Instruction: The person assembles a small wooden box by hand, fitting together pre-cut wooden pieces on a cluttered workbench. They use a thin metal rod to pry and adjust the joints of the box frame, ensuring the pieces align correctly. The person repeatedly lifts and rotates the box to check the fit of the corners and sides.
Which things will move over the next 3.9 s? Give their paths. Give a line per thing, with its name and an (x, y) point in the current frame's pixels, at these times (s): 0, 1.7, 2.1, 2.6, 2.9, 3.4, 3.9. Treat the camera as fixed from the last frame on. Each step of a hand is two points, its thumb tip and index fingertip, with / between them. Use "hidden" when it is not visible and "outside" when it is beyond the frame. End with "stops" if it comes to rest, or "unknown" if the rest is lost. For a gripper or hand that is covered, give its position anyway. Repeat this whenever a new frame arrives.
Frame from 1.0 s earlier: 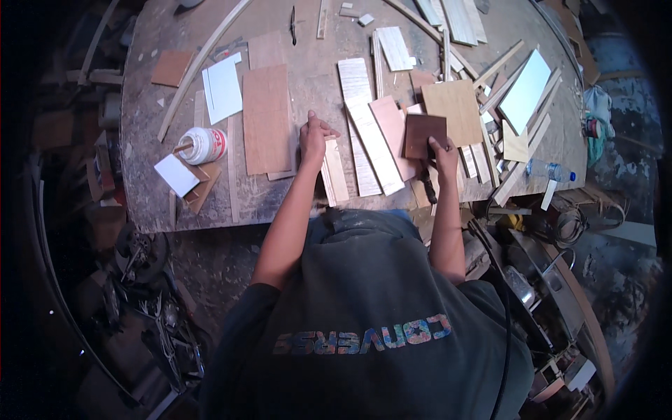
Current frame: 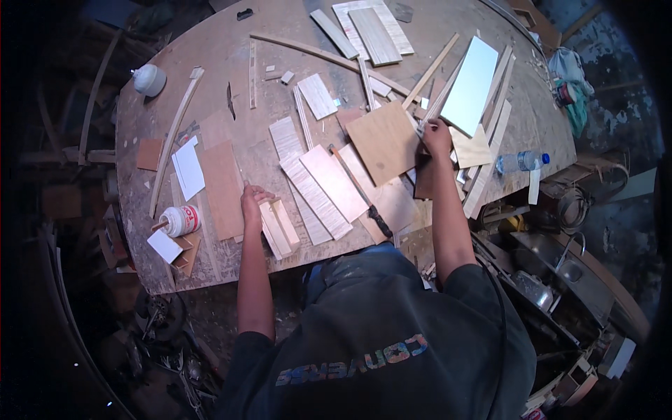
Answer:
small wooden box frame: (278, 227) (265, 236) (257, 241) (257, 241) (255, 242) (243, 248) (263, 240)
long thin wooden strip: (426, 77) (375, 109) (352, 137) (351, 156) (343, 153) (351, 156) (348, 151)
left hand: (244, 182)/(263, 190) (254, 175)/(272, 185) (257, 174)/(276, 187) (259, 174)/(277, 185) (258, 174)/(277, 185) (247, 169)/(256, 172) (296, 208)/(269, 187)
right hand: (426, 124)/(430, 121) (287, 155)/(295, 177) (266, 165)/(274, 188) (262, 175)/(275, 197) (258, 173)/(268, 196) (249, 183)/(264, 202) (243, 188)/(260, 205)

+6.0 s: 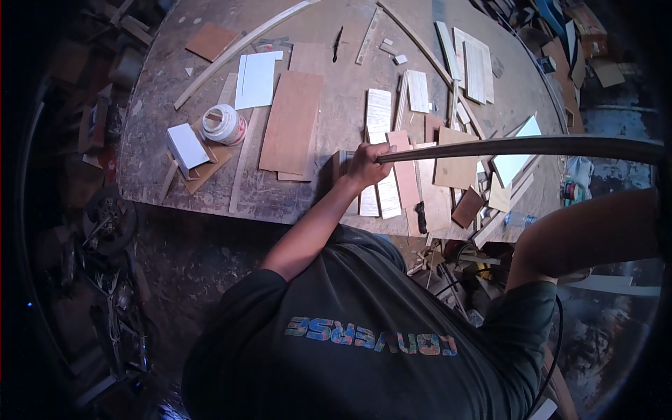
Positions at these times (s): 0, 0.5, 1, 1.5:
small wooden box frame: (342, 171) (311, 178) (308, 190) (312, 191)
long thin wooden strip: (514, 146) (494, 177) (457, 144) (418, 146)
left hand: (397, 149)/(381, 159) (370, 156)/(366, 159) (300, 188)/(288, 170) (307, 195)/(290, 183)

